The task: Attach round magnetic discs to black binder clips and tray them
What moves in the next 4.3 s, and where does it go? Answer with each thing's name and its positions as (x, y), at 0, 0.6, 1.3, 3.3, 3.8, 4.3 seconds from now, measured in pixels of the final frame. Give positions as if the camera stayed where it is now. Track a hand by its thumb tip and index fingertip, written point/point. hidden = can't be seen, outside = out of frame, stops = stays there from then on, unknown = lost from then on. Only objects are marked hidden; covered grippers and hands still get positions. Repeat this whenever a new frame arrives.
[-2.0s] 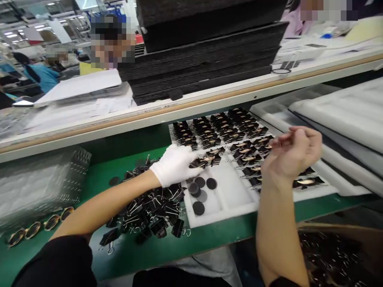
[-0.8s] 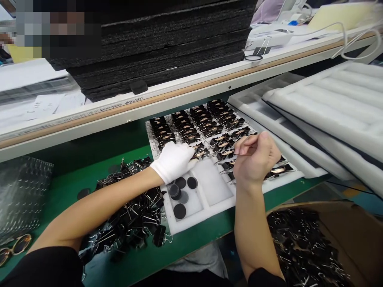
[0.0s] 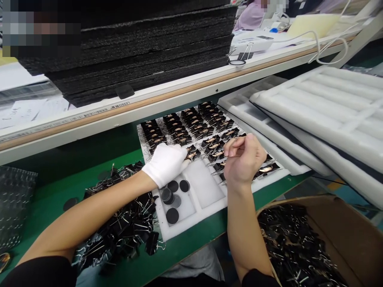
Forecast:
gold watch case with clips attached: (190, 156) (192, 155) (185, 161) hidden (181, 165) (181, 165)
round gold watch case: hidden hidden hidden (5, 273) (53, 235) (61, 211)
left hand: (188, 159)/(179, 158) (190, 160)/(182, 159) (94, 189)/(96, 181) (9, 272)/(1, 267) (58, 239)/(54, 232) (64, 219)/(62, 206)
right hand: (249, 131)/(235, 149) (248, 132)/(234, 151) (194, 158)/(190, 158) unknown

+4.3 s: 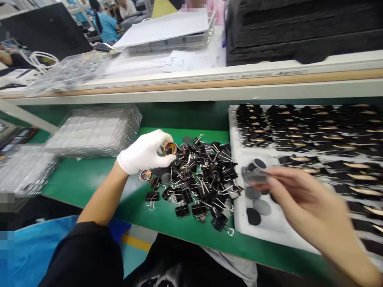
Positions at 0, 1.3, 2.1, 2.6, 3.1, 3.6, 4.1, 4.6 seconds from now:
round gold watch case: (169, 148) (228, 155) (240, 153) (227, 175) (237, 162) (252, 158) (246, 165) (276, 153)
round black disc: hidden (230, 160) (244, 154) (229, 176) (240, 163) (255, 158) (248, 166) (275, 152)
black binder clip: hidden hidden hidden (225, 156) (227, 156) (229, 163) (236, 176) (271, 167)
left hand: (171, 155)/(169, 145) (225, 158)/(233, 156) (199, 159)/(188, 163) (221, 157)/(204, 164) (228, 173)/(201, 167) (218, 171)/(200, 168) (226, 185)/(206, 183) (212, 130)/(193, 139)

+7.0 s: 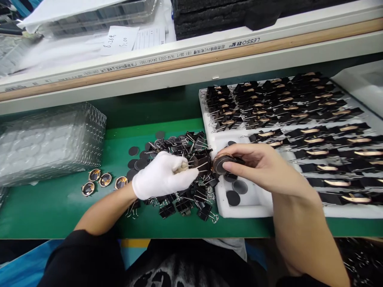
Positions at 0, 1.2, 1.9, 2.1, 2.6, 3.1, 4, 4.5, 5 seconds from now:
round gold watch case: (222, 163) (222, 169) (268, 152) (281, 150) (278, 151) (275, 154) stops
black binder clip: hidden (236, 169) (280, 151) (290, 150) (288, 150) (285, 152) (289, 153) stops
black binder clip: (204, 164) (209, 177) (252, 153) (265, 152) (262, 151) (262, 156) stops
round gold watch case: hidden hidden hidden hidden hidden hidden (124, 185) (124, 185) (112, 180)
round black disc: hidden hidden (260, 176) (260, 176) (260, 176) (260, 176) (260, 176) (253, 174) (245, 173)
left hand: (195, 172)/(172, 178) (199, 181)/(185, 184) (257, 161)/(243, 157) (271, 159)/(257, 151) (269, 161)/(254, 153) (260, 155)/(252, 151) (228, 163)/(215, 158) (119, 192)/(117, 177) (123, 181)/(118, 176)
right hand: (218, 165)/(214, 162) (220, 175)/(213, 169) (294, 195)/(306, 186) (279, 193)/(278, 191) (275, 192)/(275, 190) (279, 191)/(276, 187) (270, 189)/(262, 171) unknown

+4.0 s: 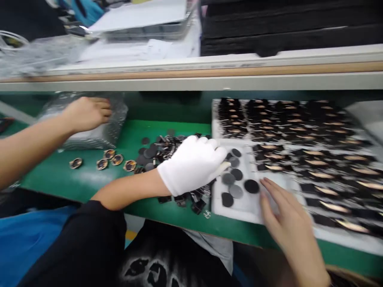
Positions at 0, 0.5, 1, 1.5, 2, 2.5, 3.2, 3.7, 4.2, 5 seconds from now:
round gold watch case: (130, 166) (130, 166) (121, 159) (191, 160) (208, 146) (202, 155) (200, 161) (214, 149) (211, 154) (229, 143)
round black disc: (251, 187) (244, 180) (237, 174) (193, 156) (210, 147) (204, 155) (200, 163) (215, 149) (212, 154) (231, 144)
black binder clip: hidden hidden hidden hidden hidden (173, 146) (194, 152) (197, 158) (202, 161) (221, 155)
left hand: (222, 159)/(212, 155) (124, 171)/(125, 158) (130, 161)/(126, 158) (196, 160)/(191, 152) (165, 135)/(154, 140) (173, 144)/(159, 150) (190, 161)/(168, 156) (187, 162)/(168, 161) (193, 167)/(174, 168) (175, 144)/(167, 143)

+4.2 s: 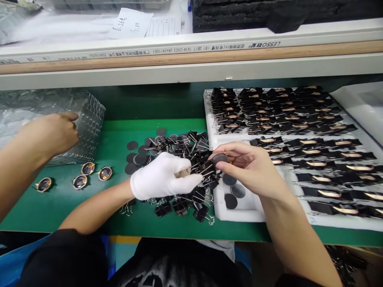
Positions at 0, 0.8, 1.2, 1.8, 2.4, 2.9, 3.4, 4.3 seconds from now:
round gold watch case: (218, 160) (241, 148) (208, 172) (219, 161) (221, 158) (226, 173) (240, 166) (294, 171)
round black disc: (220, 161) (244, 149) (209, 174) (221, 163) (222, 159) (225, 175) hidden hidden
black binder clip: (209, 169) (233, 164) (196, 164) (214, 180) (229, 176) (241, 173) (267, 172) (301, 170)
black binder clip: hidden hidden (183, 154) (203, 154) (206, 166) (216, 184) (230, 174) (284, 173)
left hand: (198, 178)/(176, 181) (171, 147)/(161, 147) (184, 157)/(178, 159) (202, 171)/(180, 170) (192, 170)/(174, 175) (198, 187)/(176, 185) (223, 166)/(208, 190) (279, 176)/(258, 166)
right hand: (213, 163)/(213, 155) (238, 147)/(235, 150) (202, 178)/(198, 174) (213, 163)/(212, 161) (220, 162)/(218, 149) (221, 181)/(219, 174) (243, 176)/(238, 183) (273, 205)/(272, 198)

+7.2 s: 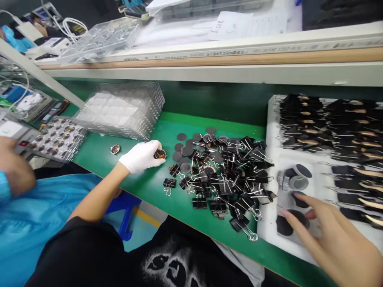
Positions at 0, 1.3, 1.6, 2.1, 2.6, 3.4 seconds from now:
round gold watch case: (160, 154) (262, 151) (284, 153) (292, 156) (274, 168) (302, 149)
round black disc: (297, 219) (261, 155) (283, 157) (293, 160) (274, 171) (303, 150)
black binder clip: hidden hidden hidden (243, 167) (270, 151) (267, 149)
left hand: (163, 158)/(160, 151) (257, 160)/(275, 140) (251, 163)/(240, 155) (243, 174)/(220, 173) (263, 154)/(246, 157) (255, 152)/(233, 158)

